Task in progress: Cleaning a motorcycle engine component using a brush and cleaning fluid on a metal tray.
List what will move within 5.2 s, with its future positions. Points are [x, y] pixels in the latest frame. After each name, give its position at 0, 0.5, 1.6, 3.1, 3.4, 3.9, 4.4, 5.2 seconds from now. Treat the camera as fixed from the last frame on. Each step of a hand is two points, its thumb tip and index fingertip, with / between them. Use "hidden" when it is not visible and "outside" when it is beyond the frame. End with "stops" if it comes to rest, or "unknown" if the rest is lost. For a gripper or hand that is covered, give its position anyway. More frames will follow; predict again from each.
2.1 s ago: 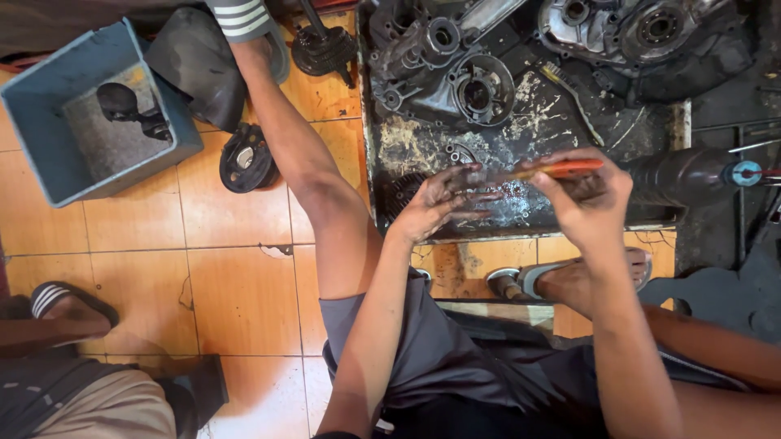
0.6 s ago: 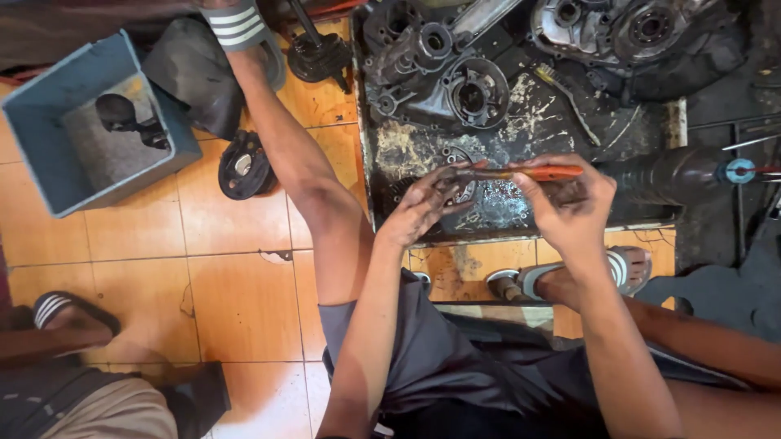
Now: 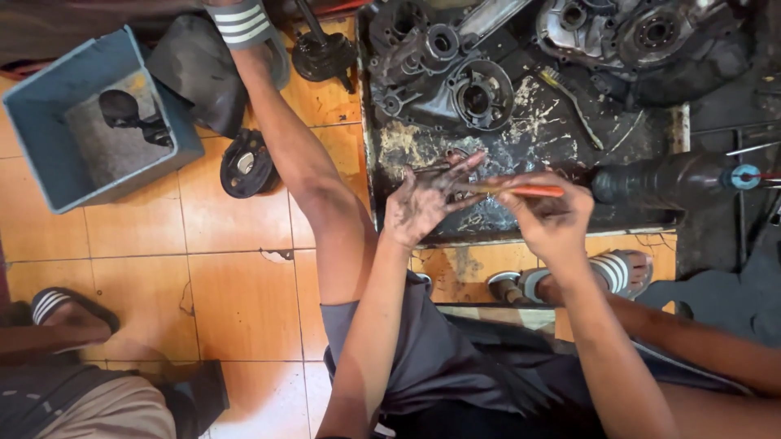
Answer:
left hand: [407, 164]/[461, 153] [407, 162]/[455, 147] [470, 208]/[454, 170] [477, 203]/[448, 180] [477, 201]/[447, 175] [475, 197]/[447, 174] [472, 201]/[443, 175] [483, 204]/[451, 176]
right hand: [497, 192]/[510, 189] [495, 184]/[503, 187] [522, 190]/[534, 175] [496, 183]/[505, 183] [497, 182]/[506, 180] [495, 183]/[504, 179] [497, 192]/[507, 183] [503, 189]/[514, 181]

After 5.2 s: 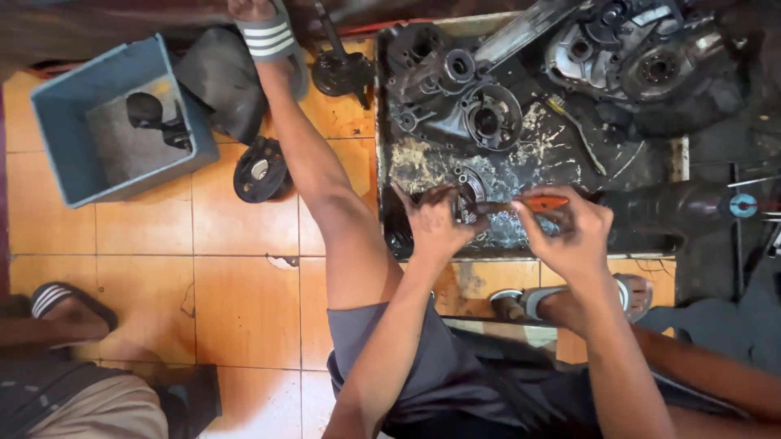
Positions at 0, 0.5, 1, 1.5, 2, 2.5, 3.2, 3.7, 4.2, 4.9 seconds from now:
orange-handled paintbrush: [510, 205] [499, 213] [503, 208] [510, 204] [511, 202] [518, 198] [530, 188] stops
left hand: [492, 219]/[463, 191] [485, 219]/[465, 189] [480, 216]/[456, 191] [480, 215]/[461, 193] [486, 215]/[466, 199] [483, 213]/[463, 194] [487, 221]/[476, 189] [458, 185]/[477, 185] [460, 184]/[474, 191] [461, 193]/[471, 193]
right hand: [515, 204]/[526, 197] [501, 212]/[503, 208] [505, 207]/[511, 204] [512, 200]/[523, 198] [514, 199]/[529, 194] [519, 197]/[529, 187] [559, 172]/[566, 176] [566, 173]/[575, 172] [546, 178]/[562, 174] [547, 176]/[561, 172]

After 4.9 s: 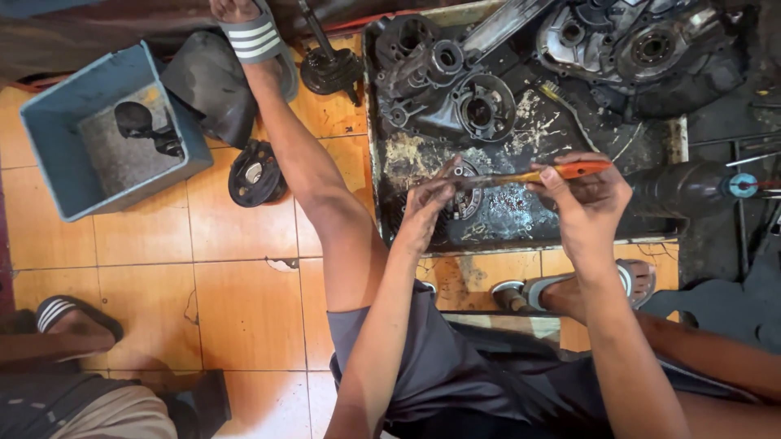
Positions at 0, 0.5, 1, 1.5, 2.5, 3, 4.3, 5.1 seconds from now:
left hand: [456, 185]/[467, 185] [452, 188]/[467, 191] [460, 188]/[474, 190] [458, 190]/[471, 182] [463, 181]/[467, 183] [473, 184]/[474, 176] [459, 181]/[466, 180] [473, 177]/[476, 172]
right hand: [542, 164]/[557, 160] [550, 163]/[565, 162] [551, 159]/[567, 156] [545, 163]/[558, 160] [550, 161]/[561, 161] stops

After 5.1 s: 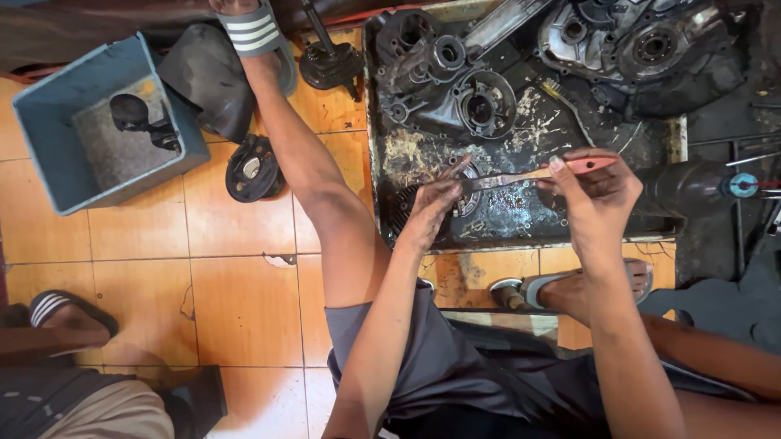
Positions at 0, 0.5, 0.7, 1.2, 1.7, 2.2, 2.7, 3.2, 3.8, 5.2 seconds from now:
left hand: [471, 175]/[474, 170] [460, 189]/[475, 179] [460, 188]/[471, 183] [457, 185]/[471, 164] [455, 186]/[472, 166] [458, 191]/[473, 180] [458, 194]/[476, 180] [454, 191]/[474, 174] [456, 192]/[474, 180] [464, 190]/[479, 178]
right hand: [551, 158]/[566, 159] [553, 158]/[567, 156] [557, 160]/[570, 155] [552, 160]/[571, 156] [550, 159]/[562, 158] [538, 168]/[553, 161] [551, 164]/[564, 160] [548, 162]/[561, 159] [545, 164]/[559, 162] [551, 159]/[564, 157]

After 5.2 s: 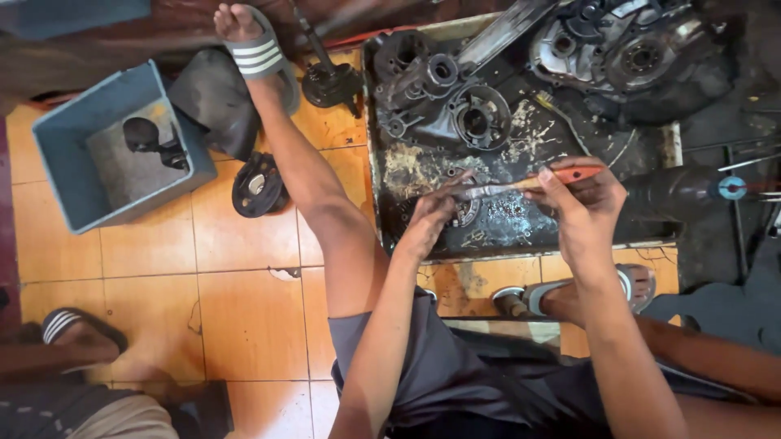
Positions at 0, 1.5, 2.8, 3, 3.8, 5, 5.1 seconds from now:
orange-handled paintbrush: [527, 184] [522, 190] [528, 186] [529, 188] [528, 183] [539, 199] [551, 208]
left hand: [460, 199]/[475, 188] [461, 202]/[474, 188] [452, 194]/[476, 193] [451, 194]/[474, 193] [453, 193]/[474, 197] stops
right hand: [542, 168]/[554, 165] [532, 176]/[544, 171] [541, 169]/[554, 168] [538, 169]/[552, 169] [538, 166]/[553, 167] [555, 196]/[561, 187] [572, 205]/[578, 200]

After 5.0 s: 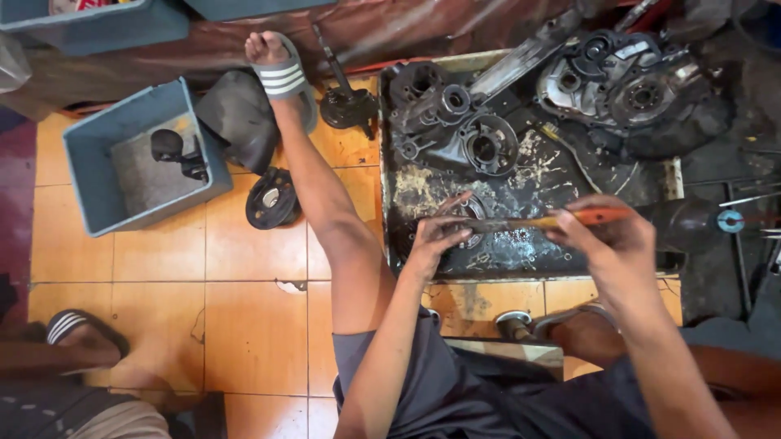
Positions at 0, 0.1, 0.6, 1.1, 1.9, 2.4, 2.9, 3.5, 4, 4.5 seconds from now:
orange-handled paintbrush: [544, 222] [556, 231] [551, 214] [525, 198] [522, 198] [518, 198] [517, 202] [512, 198] [499, 207] [513, 207]
left hand: [472, 232]/[476, 225] [472, 233]/[477, 220] [476, 217]/[480, 208] [452, 212]/[468, 205] [447, 216]/[477, 205] [449, 212]/[476, 203] [453, 222]/[470, 201] [476, 255]/[463, 224] [477, 249]/[464, 223] [477, 246]/[464, 220]
right hand: [560, 219]/[566, 211] [576, 229]/[582, 224] [564, 204]/[579, 199] [532, 186]/[543, 182] [532, 184]/[543, 181] [522, 188]/[530, 182] [526, 199]/[534, 191] [514, 189]/[521, 185] [500, 200]/[507, 195] [517, 199]/[524, 193]

